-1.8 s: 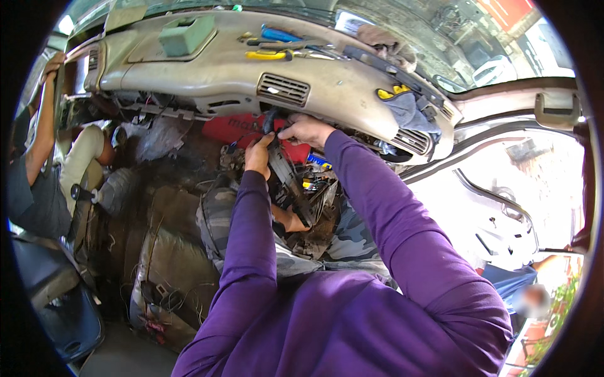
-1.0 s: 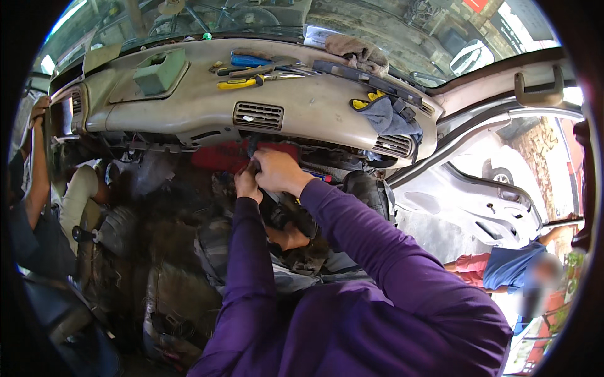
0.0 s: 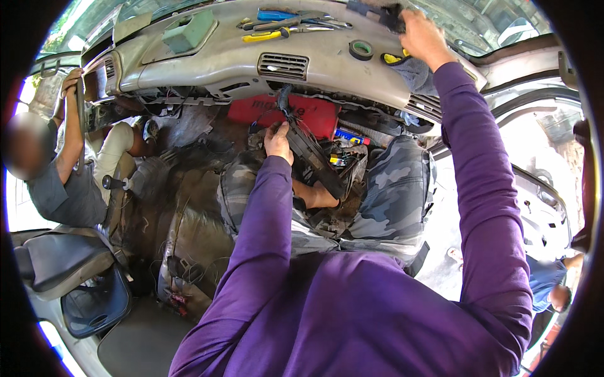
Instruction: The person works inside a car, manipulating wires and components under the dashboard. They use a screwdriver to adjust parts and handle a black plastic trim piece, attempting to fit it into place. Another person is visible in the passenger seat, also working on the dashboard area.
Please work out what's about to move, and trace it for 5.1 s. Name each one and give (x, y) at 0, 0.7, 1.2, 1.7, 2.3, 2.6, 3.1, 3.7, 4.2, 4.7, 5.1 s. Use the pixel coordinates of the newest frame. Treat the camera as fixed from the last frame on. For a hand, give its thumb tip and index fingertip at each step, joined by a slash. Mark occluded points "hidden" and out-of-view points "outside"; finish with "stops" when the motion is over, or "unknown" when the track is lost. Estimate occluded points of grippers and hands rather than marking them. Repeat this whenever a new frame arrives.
black plastic wiring channel with harness: (312, 158) (308, 167) (306, 170) (313, 174) (314, 175) (306, 172) (297, 171) (299, 163) (300, 163) stops
long black plastic cover strip: (393, 19) (336, 153) (317, 139) (318, 149) (320, 149) (321, 157) (330, 158) (317, 161) stops
left hand: (285, 122)/(279, 119) (270, 121)/(283, 120) (271, 122)/(269, 121) (272, 119)/(271, 123) (284, 126)/(294, 126) (309, 164)/(311, 159) (292, 164)/(306, 158) (308, 165)/(310, 165) (313, 166)/(315, 166) stops
right hand: (404, 33)/(405, 15) (327, 150)/(332, 142) (308, 134)/(313, 133) (303, 136)/(311, 142) (305, 150)/(310, 135) (300, 146)/(302, 142) (313, 135)/(314, 143) (304, 137)/(306, 142) (302, 135)/(302, 143) stops

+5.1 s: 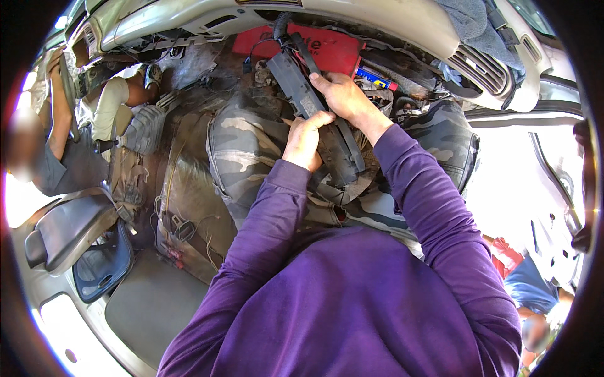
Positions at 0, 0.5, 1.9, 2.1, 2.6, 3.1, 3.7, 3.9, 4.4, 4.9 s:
black plastic wiring channel with harness: (314, 107) (314, 108) (324, 114) (330, 115) (324, 114) (322, 116) (318, 120) (317, 119) (318, 118) (314, 122)
long black plastic cover strip: (331, 102) (329, 102) (330, 89) (334, 87) (328, 90) (325, 92) (320, 95) (320, 95) (321, 97) (312, 91)
left hand: (328, 114)/(330, 111) (327, 115)/(334, 112) (294, 48)/(300, 50) (298, 53)/(301, 51) (295, 53)/(297, 50) (294, 55)/(296, 51) (291, 59)/(289, 51) (288, 57)/(291, 50) (298, 52)/(294, 48) (294, 51)/(296, 49)
right hand: (312, 73)/(313, 81) (311, 78)/(313, 75) (317, 95)/(318, 55) (320, 95)/(322, 59) (315, 96)/(321, 57) (314, 95)/(320, 61) (310, 102)/(317, 63) (310, 101)/(319, 61) (314, 83)/(317, 67) (306, 88)/(314, 69)

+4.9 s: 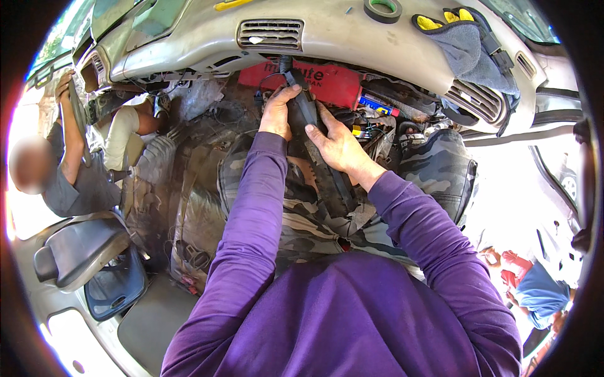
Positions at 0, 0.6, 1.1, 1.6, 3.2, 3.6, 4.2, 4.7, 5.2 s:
black plastic wiring channel with harness: (319, 157) (319, 174) (315, 166) (316, 161) (309, 162) (309, 158) (313, 151) (320, 149) (328, 148)
long black plastic cover strip: (316, 127) (311, 121) (317, 128) (322, 156) (320, 162) (321, 158) (322, 147) (330, 147) (337, 154)
left hand: (297, 88)/(299, 85) (299, 99)/(301, 100) (311, 109)/(310, 100) (309, 105)/(305, 96) (308, 110)/(305, 99) (310, 106)/(308, 93) (314, 98)/(313, 91) (331, 121)/(331, 122) (335, 132)/(336, 134)
right hand: (310, 126)/(317, 105) (308, 129)/(327, 112) (310, 140)/(331, 109) (307, 130)/(325, 108) (310, 140)/(318, 110) (311, 135)/(320, 103) (309, 165)/(331, 113) (320, 172)/(317, 159) (328, 191)/(337, 178)

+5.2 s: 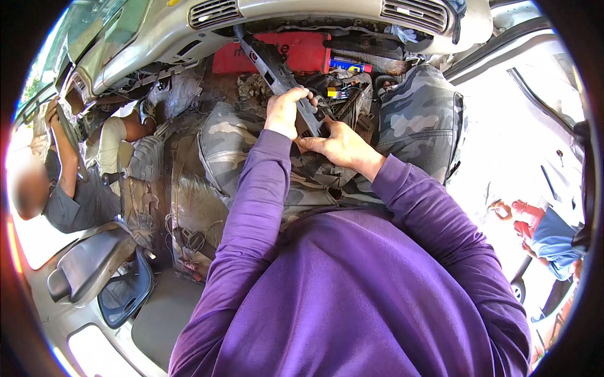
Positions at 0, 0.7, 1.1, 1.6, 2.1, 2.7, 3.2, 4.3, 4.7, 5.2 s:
black plastic wiring channel with harness: (298, 106) (287, 103) (281, 104) (274, 101) (277, 100) (275, 105) (276, 110) (298, 103) (298, 98) (296, 96)
long black plastic cover strip: (308, 109) (295, 101) (290, 98) (282, 93) (284, 91) (281, 93) (280, 102) (305, 102) (305, 95) (303, 93)
left hand: (303, 89)/(305, 92) (281, 68)/(287, 73) (282, 72)/(286, 74) (259, 48)/(272, 53) (273, 59)/(274, 62) (274, 63)/(274, 65) (257, 55)/(265, 57) (256, 61)/(259, 57) (273, 57)/(262, 52) (276, 60)/(262, 57)
right hand: (304, 145)/(313, 134) (299, 140)/(320, 124) (286, 113)/(304, 93) (282, 124)/(296, 91) (283, 126)/(288, 93) (282, 126)/(286, 93) (281, 116)/(284, 90) (269, 59)/(283, 63) (279, 54)/(289, 63) (268, 46)/(276, 38)

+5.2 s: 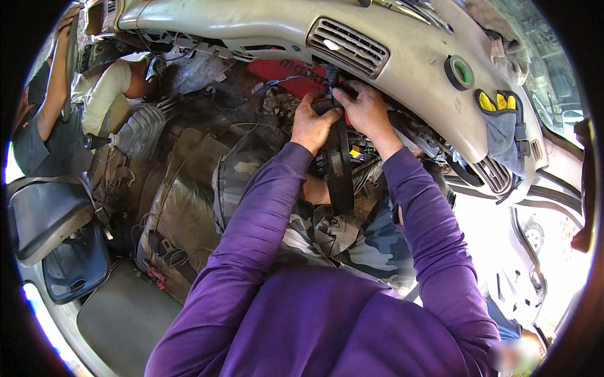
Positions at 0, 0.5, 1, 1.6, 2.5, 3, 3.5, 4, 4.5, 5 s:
black plastic wiring channel with harness: (337, 156) (333, 154) (329, 151) (326, 155) (316, 168) (312, 176) (318, 175) (319, 171) (331, 163) (349, 156)
long black plastic cover strip: (344, 156) (342, 154) (338, 151) (333, 155) (321, 166) (321, 125) (323, 178) (324, 172) (338, 163) (358, 154)
left hand: (339, 111)/(322, 95) (338, 104)/(330, 94) (333, 105)/(327, 97) (328, 100)/(323, 98) (304, 93)/(306, 93) (306, 91)/(321, 97) (316, 102)/(319, 100) (314, 98)/(321, 94) (324, 95)/(323, 96) (329, 83)/(339, 90)
right hand: (338, 91)/(345, 84) (335, 90)/(340, 90) (331, 93)/(336, 94) (329, 95)/(323, 94) (321, 112)/(310, 117) (317, 122)/(339, 111) (317, 121)/(335, 106) (316, 121)/(333, 108) (337, 128)/(324, 132) (365, 126)/(334, 141)

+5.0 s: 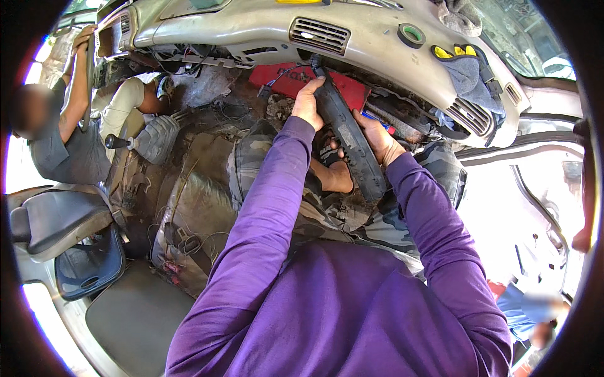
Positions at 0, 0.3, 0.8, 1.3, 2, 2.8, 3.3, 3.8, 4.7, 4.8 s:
black plastic wiring channel with harness: (345, 138) (351, 142) (353, 142) (345, 143) (337, 134) (335, 138) (337, 139) (336, 137) (332, 138) (330, 136)
long black plastic cover strip: (354, 135) (358, 139) (360, 140) (352, 140) (344, 133) (341, 136) (343, 138) (343, 135) (339, 136) (337, 134)
roll of black electrical tape with green core: (411, 35) (411, 35) (411, 35) (411, 35) (411, 35) (341, 86) (338, 86) (354, 88) (340, 82) (345, 79)
left hand: (320, 77)/(329, 82) (334, 81)/(336, 84) (338, 84)/(335, 85) (337, 90)/(331, 89) (325, 81)/(323, 83) (324, 94)/(320, 85) (321, 94)/(320, 91) (312, 95)/(313, 91) stops
right hand: (356, 108)/(330, 125) (358, 111)/(332, 129) (357, 114)/(337, 134) (361, 138)/(342, 157) (383, 120)/(389, 111) (341, 92)/(342, 87) (337, 97)/(339, 91) (349, 88)/(351, 85) (344, 81)/(345, 77) (346, 81)/(347, 76)

